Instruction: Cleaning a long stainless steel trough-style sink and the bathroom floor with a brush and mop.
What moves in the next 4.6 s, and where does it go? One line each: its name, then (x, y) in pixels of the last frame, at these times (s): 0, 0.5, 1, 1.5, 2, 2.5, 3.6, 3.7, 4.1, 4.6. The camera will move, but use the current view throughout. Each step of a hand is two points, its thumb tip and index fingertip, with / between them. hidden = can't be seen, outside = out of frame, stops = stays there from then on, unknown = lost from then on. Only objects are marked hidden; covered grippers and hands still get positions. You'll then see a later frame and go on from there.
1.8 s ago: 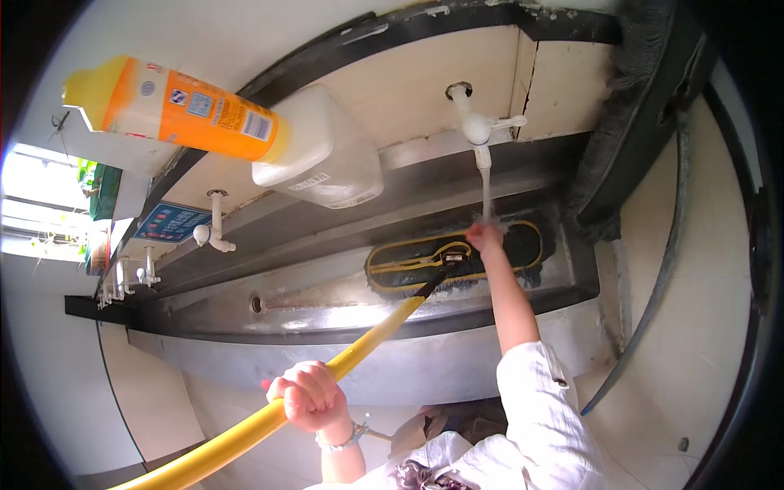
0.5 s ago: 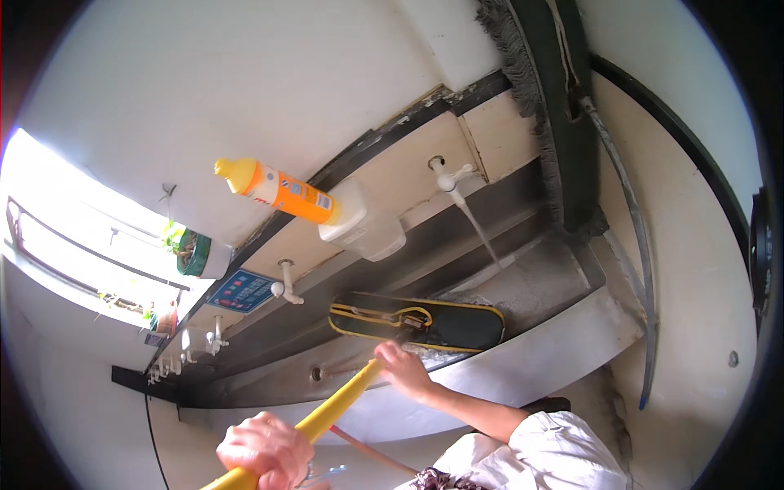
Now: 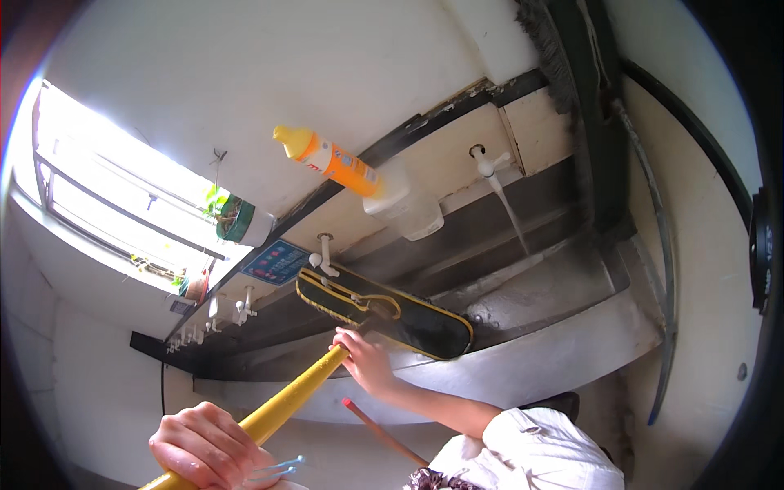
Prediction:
flat mop with yellow handle: (321, 370) (334, 385) (325, 391) (348, 375) (398, 391) (437, 355) (463, 354) (442, 351) (440, 333) (439, 309)
left hand: outside/(219, 485) outside outside (227, 402)/(232, 420) (215, 466)/(240, 475) (428, 366)/(426, 381) (418, 379)/(418, 394) (360, 376)/(372, 398) (397, 339)/(401, 360) (395, 318)/(401, 341)
right hand: (339, 354)/(341, 343) (354, 365)/(349, 348) (442, 341)/(457, 314) (459, 308)/(460, 299) (478, 270)/(480, 267) (463, 262)/(459, 262) (474, 338)/(474, 327) (466, 336)/(467, 335) (469, 317)/(468, 312) (514, 326)/(511, 321)

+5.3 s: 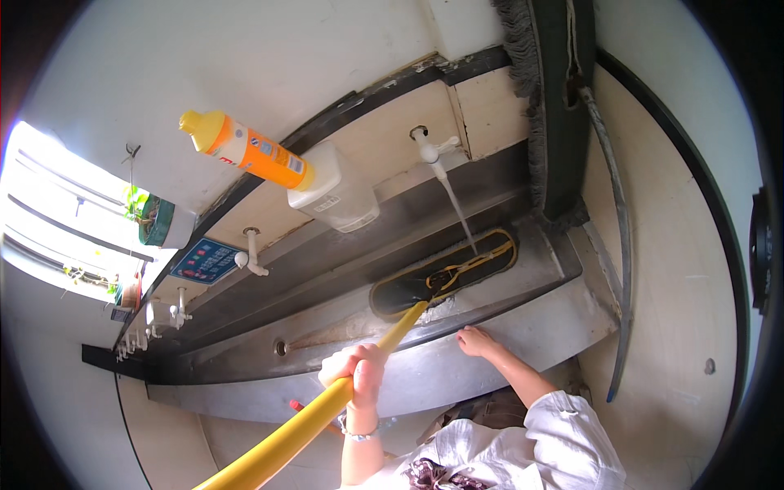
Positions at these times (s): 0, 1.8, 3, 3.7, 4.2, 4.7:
flat mop with yellow handle: (396, 334) hidden (388, 341) (383, 337) stops
right hand: (459, 340)/(458, 338) (466, 345)/(464, 343) (459, 275)/(454, 281) (472, 218)/(472, 215) (460, 219)/(459, 221) (469, 215)/(464, 217)

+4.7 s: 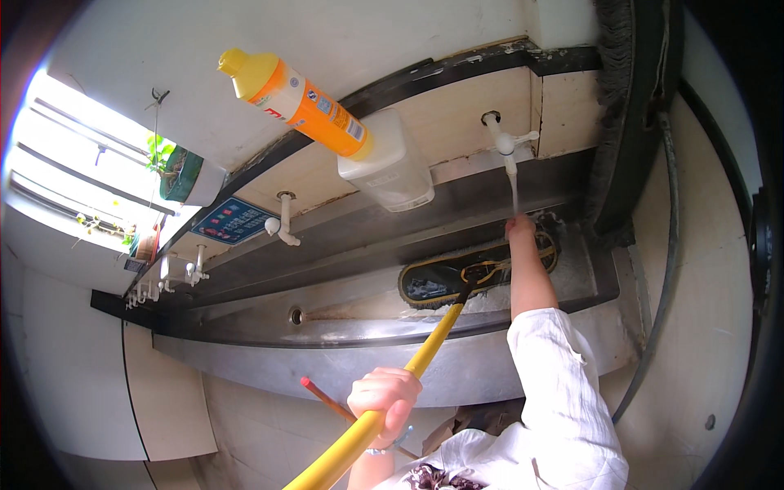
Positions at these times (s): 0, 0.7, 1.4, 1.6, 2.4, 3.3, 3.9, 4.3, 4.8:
flat mop with yellow handle: (430, 348) (424, 340) (416, 323) (411, 307) (419, 326) (417, 324) (413, 326) (407, 323) (412, 327)
left hand: (410, 400)/(402, 409) (393, 389)/(387, 401) (366, 343)/(362, 367) (363, 308)/(362, 337) (375, 354)/(374, 375) (367, 348)/(367, 371) (357, 351)/(361, 371) unknown
right hand: (519, 211)/(515, 213) (446, 309)/(450, 305) (451, 303)/(454, 298) (453, 297)/(457, 289) (452, 304)/(454, 296) stops

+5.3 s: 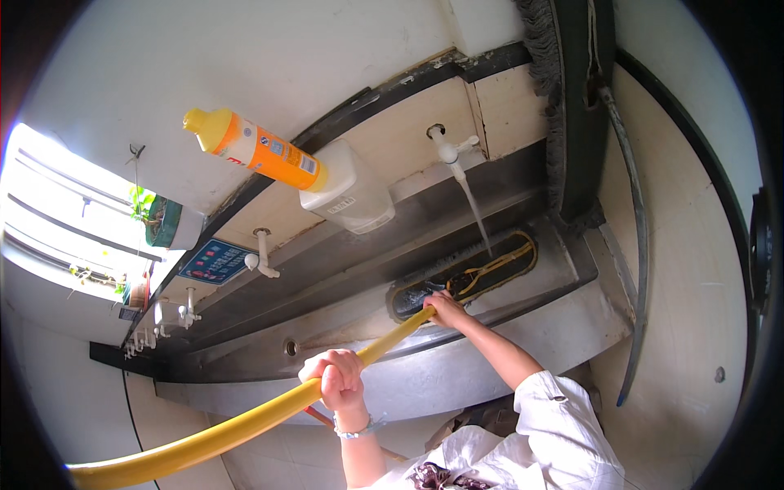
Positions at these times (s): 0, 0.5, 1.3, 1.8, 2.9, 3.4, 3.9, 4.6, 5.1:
flat mop with yellow handle: (390, 341) (391, 341) (391, 344) (391, 344) (388, 342) (390, 344) (390, 343) (365, 370) (406, 345)
right hand: (426, 317)/(426, 309) (427, 318)/(427, 310) (426, 318)/(427, 311) (426, 318)/(426, 311) (426, 318)/(427, 311) (426, 320)/(426, 312) (428, 317)/(427, 311) (413, 328)/(409, 325) (440, 311)/(439, 308)

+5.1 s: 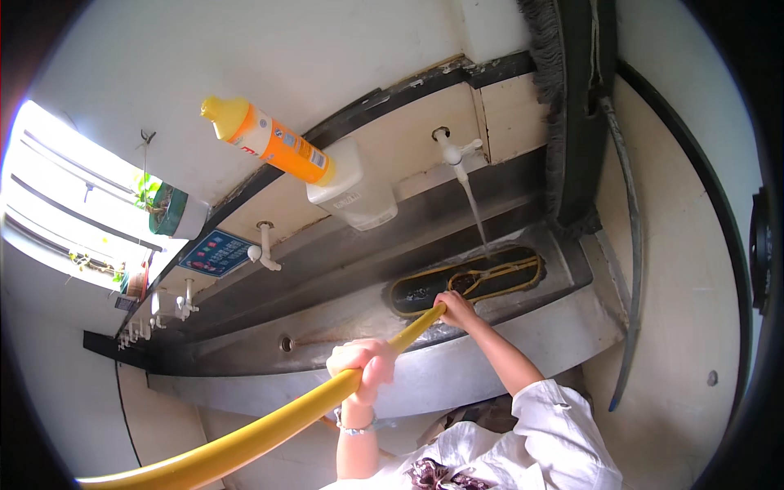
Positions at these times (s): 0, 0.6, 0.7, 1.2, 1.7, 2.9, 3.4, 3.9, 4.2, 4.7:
flat mop with yellow handle: (408, 334) (405, 343) (407, 337) (388, 331) (375, 304) (539, 161) (540, 151) stops
left hand: (384, 358)/(377, 377) (335, 394)/(341, 414) (314, 404)/(325, 425) (355, 351)/(352, 371) (344, 322)/(341, 349) (453, 215)/(464, 210) (435, 204)/(447, 200) (464, 204)/(471, 202) (468, 207)/(475, 205) (449, 244)/(452, 243)
right hand: (437, 310)/(436, 307) (429, 317)/(428, 317) (431, 318)/(429, 317) (446, 301)/(445, 301) (436, 300)/(433, 300) (496, 227)/(502, 226) (471, 207)/(463, 207) (470, 200)/(463, 207) (474, 201)/(470, 209) (483, 217)/(481, 221)

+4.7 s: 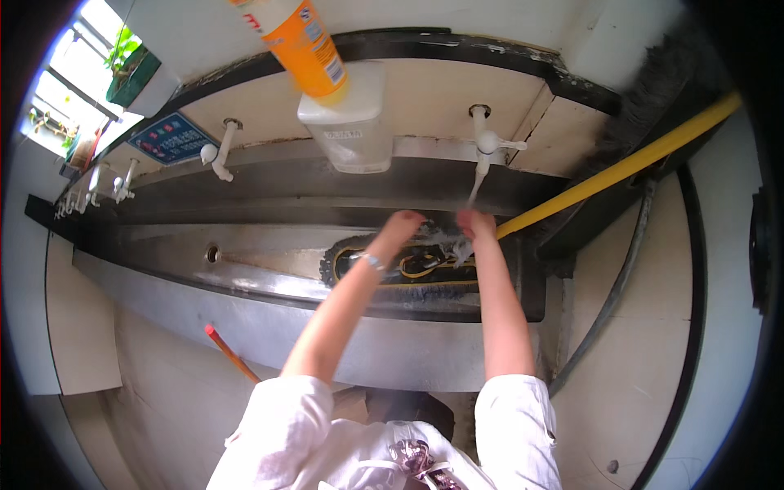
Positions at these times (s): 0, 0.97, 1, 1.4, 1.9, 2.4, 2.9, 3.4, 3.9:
flat mop with yellow handle: (582, 190) (582, 190) (582, 190) (586, 196) (256, 296) (279, 365) (290, 371) (192, 363) (160, 339)
left hand: (431, 221)/(433, 221) (213, 335)/(207, 327) (214, 337)/(209, 329) (238, 345)/(239, 340) (137, 364)/(130, 322) (107, 432)/(122, 445) (90, 431)/(108, 447) unknown
right hand: (476, 211)/(471, 213) (527, 148)/(532, 134) (537, 152)/(546, 135) (619, 173)/(618, 171) (253, 309)/(256, 288) (301, 361)/(302, 357) (332, 354)/(331, 350) (226, 348)/(225, 343) (187, 330)/(183, 327)

